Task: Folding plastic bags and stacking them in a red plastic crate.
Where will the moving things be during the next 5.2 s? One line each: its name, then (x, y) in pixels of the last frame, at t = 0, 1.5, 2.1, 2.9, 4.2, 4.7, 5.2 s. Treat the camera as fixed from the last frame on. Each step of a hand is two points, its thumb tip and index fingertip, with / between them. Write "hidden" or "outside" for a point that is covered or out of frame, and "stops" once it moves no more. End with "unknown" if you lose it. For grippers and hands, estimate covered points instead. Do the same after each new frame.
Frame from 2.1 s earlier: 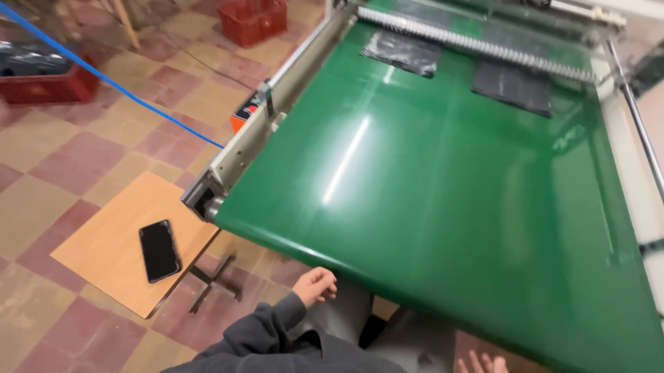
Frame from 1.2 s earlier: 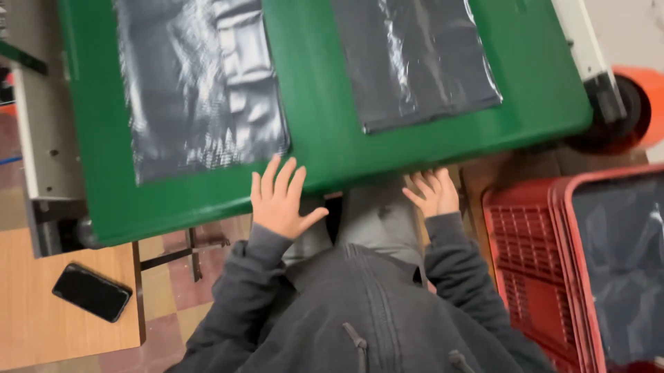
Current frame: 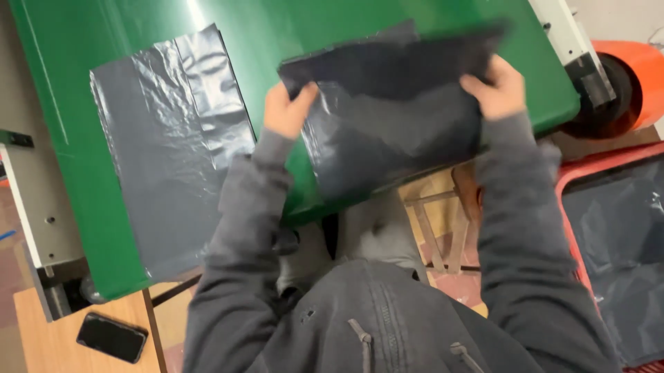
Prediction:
dark gray plastic bag: (394, 109) (376, 146) (386, 162) (424, 145) (415, 137) stops
dark gray plastic bag: (171, 145) (171, 145) (171, 145) (171, 145) (200, 225) (231, 148) (233, 157)
left hand: (311, 89)/(310, 91) (266, 131)/(307, 131) (342, 213)/(345, 199) (391, 135)/(373, 139) (114, 369)/(133, 350) (126, 172)/(141, 170) (148, 188)/(147, 180)
right hand: (468, 84)/(469, 65) (434, 146)/(430, 137) (427, 167)/(424, 156) (434, 164)/(436, 163) (310, 283)/(308, 245) (262, 104)/(259, 103) (236, 101)/(222, 72)

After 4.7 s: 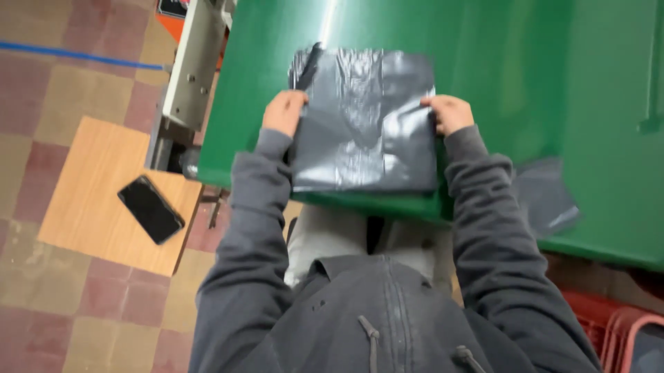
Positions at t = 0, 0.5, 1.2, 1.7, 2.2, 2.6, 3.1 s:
dark gray plastic bag: (363, 121) (362, 129) (363, 150) (373, 155) (375, 150) (380, 153) (526, 189)
left hand: (301, 97)/(307, 102) (306, 119)/(309, 112) (274, 118)/(314, 120) (339, 205)/(337, 200) (355, 139)/(349, 148) (376, 141)/(356, 142) (541, 165)/(528, 155)
right hand: (431, 102)/(427, 100) (406, 87)/(413, 58) (429, 153)/(425, 149) (371, 201)/(362, 180) (404, 177)/(400, 173) (401, 170)/(400, 169) (579, 214)/(623, 219)

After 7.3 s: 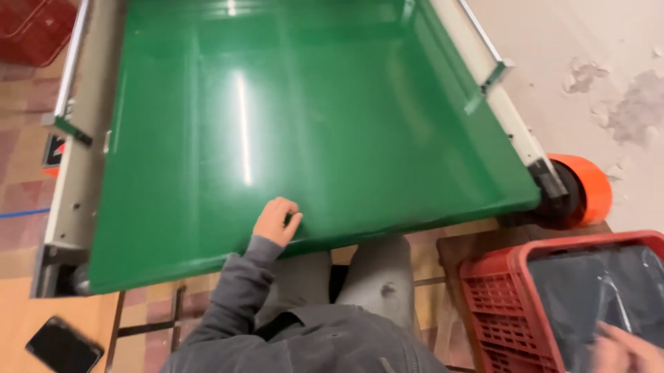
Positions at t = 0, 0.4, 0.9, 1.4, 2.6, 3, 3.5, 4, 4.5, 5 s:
dark gray plastic bag: hidden hidden hidden (273, 59) (316, 184) (322, 186) (328, 193) (328, 186) (335, 192) (344, 179)
left hand: (296, 217)/(293, 213) (225, 238)/(222, 233) (207, 235)/(203, 231) (240, 236)/(233, 227) (279, 178)/(277, 177) (275, 170)/(270, 172) (284, 171)/(273, 162) (245, 158)/(291, 167) (291, 205)/(279, 195) (339, 202)/(324, 171)
right hand: (561, 330)/(565, 313) (373, 241)/(387, 227) (382, 234)/(396, 233) (373, 232)/(384, 228) (394, 212)/(395, 186) (371, 167)/(384, 157) (360, 162)/(364, 153) (361, 157)/(359, 153) (387, 197)/(381, 192) (347, 184)/(352, 155)

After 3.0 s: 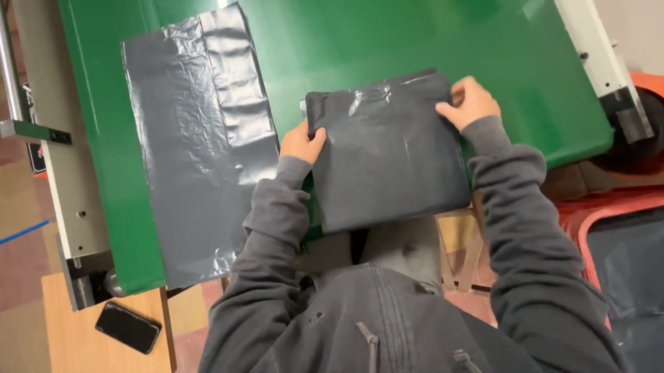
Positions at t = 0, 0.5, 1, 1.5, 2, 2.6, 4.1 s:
dark gray plastic bag: (386, 150) (393, 157) (397, 153) (404, 157) (415, 140) (414, 150) (419, 139)
dark gray plastic bag: (199, 143) (199, 143) (199, 143) (199, 143) (199, 143) (199, 143) (244, 181)
left hand: (324, 134)/(315, 136) (340, 140)/(323, 128) (287, 127)/(339, 126) (346, 173)/(328, 161) (404, 164)/(383, 128) (398, 158)/(392, 178) (231, 260)/(200, 243)
right hand: (436, 113)/(451, 97) (414, 104)/(418, 90) (433, 107)/(432, 103) (463, 153)/(457, 148) (414, 143)/(419, 105) (404, 201)/(399, 179) (315, 222)/(315, 227)

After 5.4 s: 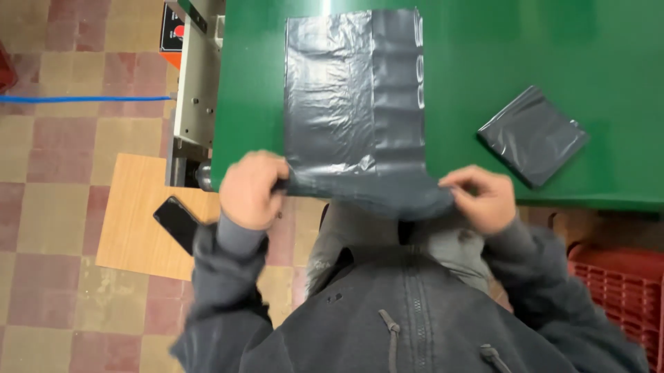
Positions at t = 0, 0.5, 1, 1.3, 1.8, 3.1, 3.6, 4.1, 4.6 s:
dark gray plastic bag: (356, 114) (354, 101) (359, 100) (358, 101) (356, 116) (362, 121) (436, 129) (496, 126) (485, 131)
left hand: (287, 181)/(286, 169) (289, 58)/(287, 51) (297, 36)/(281, 26) (298, 55)/(332, 76) (277, 93)/(299, 90) (352, 101)/(335, 110) (453, 124)/(431, 119) (504, 96)/(483, 94) (485, 132)/(479, 96)
right hand: (445, 185)/(442, 180) (412, 52)/(414, 53) (386, 40)/(388, 10) (386, 44)/(386, 27) (412, 114)/(405, 108) (389, 127)/(391, 128) (465, 145)/(489, 139) (542, 136)/(585, 123) (479, 158)/(506, 134)

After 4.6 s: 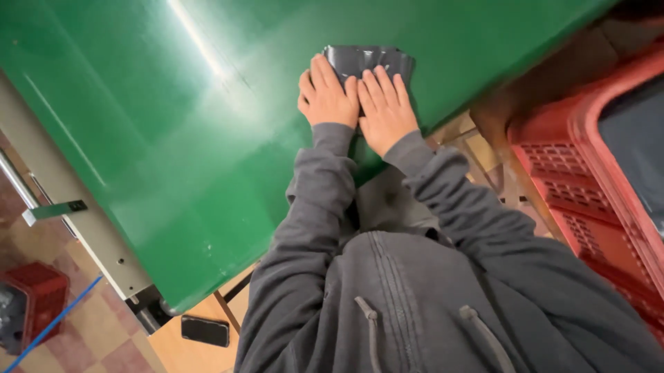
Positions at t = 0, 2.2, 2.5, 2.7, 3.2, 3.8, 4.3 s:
dark gray plastic bag: hidden hidden hidden outside outside (472, 93) (431, 136)
left hand: (354, 82)/(319, 57) (381, 214)/(376, 204) (341, 231)/(336, 224) (333, 237)/(329, 232) (343, 252)/(338, 243) (430, 204)/(432, 164) (443, 230)/(434, 205)
right hand: (360, 116)/(361, 80) outside (508, 155)/(491, 117) (462, 133)/(451, 133) (482, 124)/(481, 121) (513, 114)/(521, 101) (538, 149)/(525, 131)

